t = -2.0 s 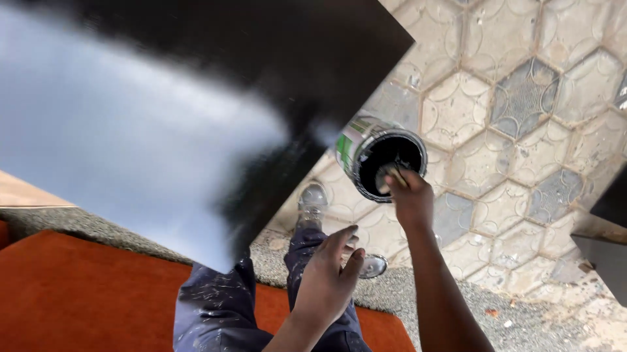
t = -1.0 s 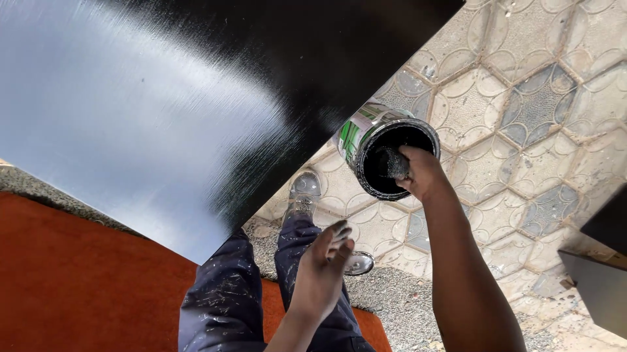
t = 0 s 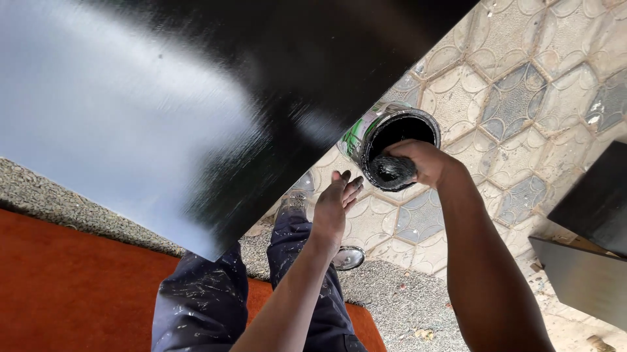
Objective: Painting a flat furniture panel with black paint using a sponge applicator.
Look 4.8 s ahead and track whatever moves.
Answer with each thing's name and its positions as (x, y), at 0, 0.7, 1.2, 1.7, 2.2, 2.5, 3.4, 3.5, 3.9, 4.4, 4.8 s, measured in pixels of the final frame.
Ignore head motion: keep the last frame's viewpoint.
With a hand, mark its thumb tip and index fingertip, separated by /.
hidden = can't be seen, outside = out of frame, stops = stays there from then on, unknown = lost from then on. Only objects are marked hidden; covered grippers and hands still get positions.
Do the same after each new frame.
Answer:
paint-soaked yellow sponge applicator: (394, 169) (334, 171) (285, 174) (362, 114) (309, 173) (265, 202) (341, 102) outside (164, 248) (378, 197) (386, 138)
left hand: (333, 175)/(350, 174) (224, 304)/(238, 284) (132, 322)/(171, 281) (101, 345)/(142, 279) outside/(70, 299) outside/(49, 323) outside/(58, 303) outside/(74, 297) outside/(12, 351) (244, 335)/(276, 307) (345, 269)/(335, 233)
right hand: (385, 153)/(379, 155) (341, 175)/(351, 164) (295, 175)/(304, 174) (360, 116)/(366, 113) (300, 174)/(315, 163) (270, 211)/(282, 209) (333, 107)/(345, 93) outside (166, 252)/(168, 243) (377, 199)/(376, 196) (384, 145)/(381, 138)

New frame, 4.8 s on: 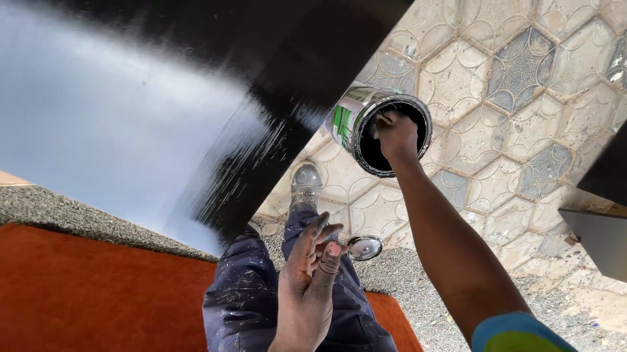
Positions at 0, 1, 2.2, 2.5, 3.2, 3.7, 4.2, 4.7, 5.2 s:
paint-soaked yellow sponge applicator: (380, 123) (383, 148) (282, 100) (253, 79) (289, 75) (222, 170) outside (221, 142) (126, 219)
left hand: (334, 249)/(327, 217) (333, 241)/(331, 215) (226, 284)/(247, 267) (181, 292)/(207, 279) (159, 309)/(177, 284) (170, 336)/(199, 290) (163, 327)/(185, 294) outside/(148, 325) outside/(136, 314)
right hand: (379, 130)/(376, 123) (389, 143)/(391, 138) (288, 95)/(296, 87) (255, 80)/(269, 72) (282, 75)/(300, 60) (222, 175)/(238, 157) outside (216, 133)/(235, 146) (142, 200)/(153, 192)

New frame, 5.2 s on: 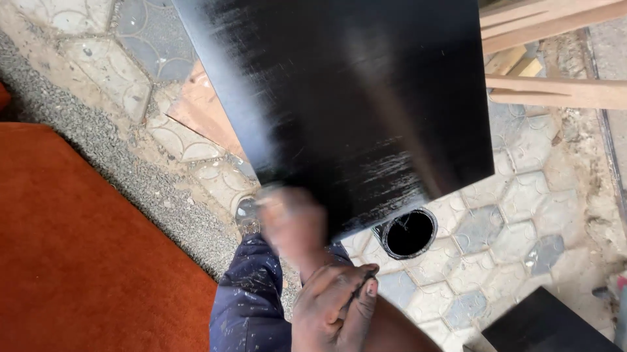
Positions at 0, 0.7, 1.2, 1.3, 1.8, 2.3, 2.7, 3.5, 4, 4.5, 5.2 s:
paint-soaked yellow sponge applicator: (263, 202) (262, 193) (512, 88) (415, 117) (298, 256) (399, 228) (393, 223) (394, 239) (394, 229) (396, 226) (392, 247)
left hand: (373, 285)/(376, 272) (382, 268)/(384, 255) (349, 269)/(352, 260) (349, 275)/(352, 264) (336, 319)/(338, 299) (373, 294)/(368, 281) (370, 290)/(366, 281) (378, 286)/(371, 278) (382, 287)/(373, 278) (385, 286)/(378, 278) (395, 284)/(385, 276)
right hand: (281, 197)/(291, 195) (274, 187)/(286, 185) (506, 84)/(512, 85) (411, 116)/(420, 115) (301, 256)/(305, 238) (399, 228)/(401, 226) (391, 223)/(391, 219) (401, 231)/(399, 233) (397, 227)/(396, 225) (396, 228)/(393, 225) (393, 234)/(390, 235)

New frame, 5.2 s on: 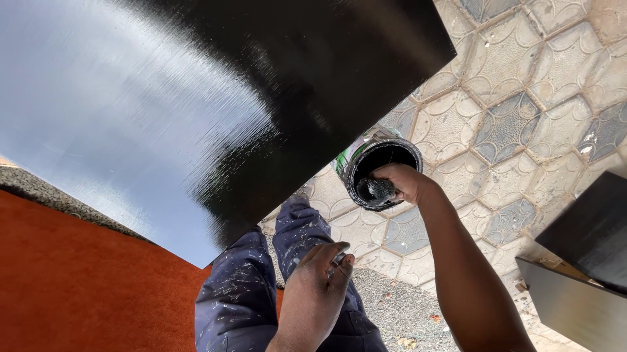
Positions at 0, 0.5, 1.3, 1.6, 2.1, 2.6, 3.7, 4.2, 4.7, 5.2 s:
paint-soaked yellow sponge applicator: (376, 191) (378, 187) (225, 87) (175, 55) (186, 62) outside outside outside outside outside
left hand: (350, 257)/(346, 244) (349, 260)/(345, 242) (128, 290)/(145, 309) (87, 287)/(118, 288) (17, 304)/(59, 274) (63, 278)/(101, 255) outside/(38, 272) outside outside outside
right hand: (373, 175)/(370, 177) (374, 173)/(377, 178) (238, 77)/(245, 77) (168, 44)/(196, 38) (181, 68)/(196, 61) outside outside outside (3, 184)/outside outside

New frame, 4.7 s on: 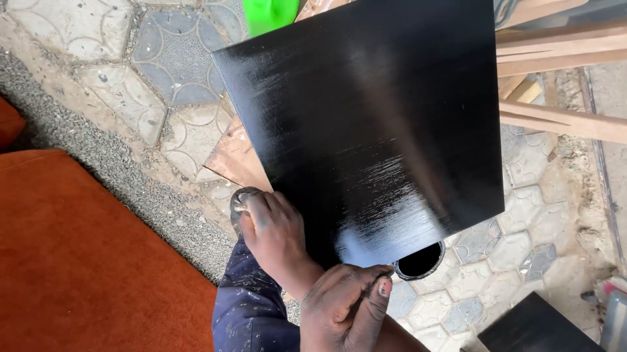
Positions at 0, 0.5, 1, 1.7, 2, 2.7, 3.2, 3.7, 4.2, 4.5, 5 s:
paint-soaked yellow sponge applicator: (243, 207) (479, 108) (408, 129) (200, 230) (372, 259) (403, 240) (400, 239) (395, 253) (394, 262) (401, 265) (439, 215)
left hand: (384, 282)/(388, 271) (395, 272)/(398, 270) (374, 264)/(377, 262) (322, 330)/(330, 319) (351, 333)/(354, 338) (421, 315)/(418, 305) (425, 308)/(422, 301) (432, 306)/(426, 299) (432, 306)/(424, 300) (439, 309)/(432, 302) (418, 287)/(409, 299)
right hand: (260, 206)/(256, 201) (472, 109)/(482, 106) (408, 129)/(420, 127) (207, 227)/(207, 218) (377, 263)/(383, 251) (402, 239)/(401, 236) (396, 240)/(395, 238) (404, 244)/(400, 246) (399, 250)/(394, 249) (405, 253)/(396, 252) (447, 218)/(440, 194)

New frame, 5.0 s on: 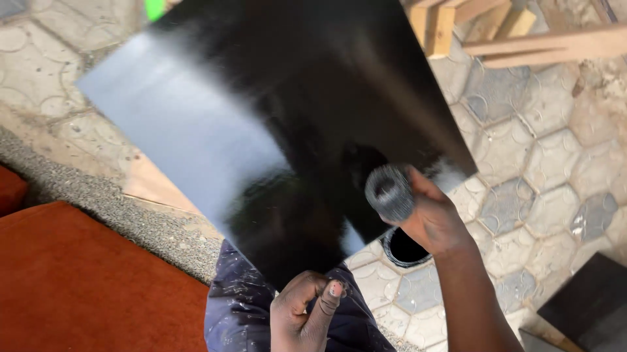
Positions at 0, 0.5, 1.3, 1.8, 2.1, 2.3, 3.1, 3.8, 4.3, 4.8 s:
paint-soaked yellow sponge applicator: (390, 193) (268, 104) (341, 65) (153, 182) (377, 44) (384, 25) (293, 68) (353, 1) outside (16, 198)
left hand: (340, 284)/(341, 299) (176, 229)/(199, 240) (122, 181)/(150, 174) (99, 192)/(143, 192) (136, 202)/(172, 202) (129, 202)/(167, 206) (91, 208)/(136, 202) (88, 190)/(132, 190) (72, 198)/(109, 197) (49, 241)/(95, 243)
right hand: (397, 195)/(388, 169) (269, 99)/(280, 93) (326, 70)/(344, 61) (161, 186)/(172, 177) (362, 57)/(372, 50) (372, 36)/(381, 25) (284, 65)/(294, 60) outside outside (34, 195)/(30, 179)

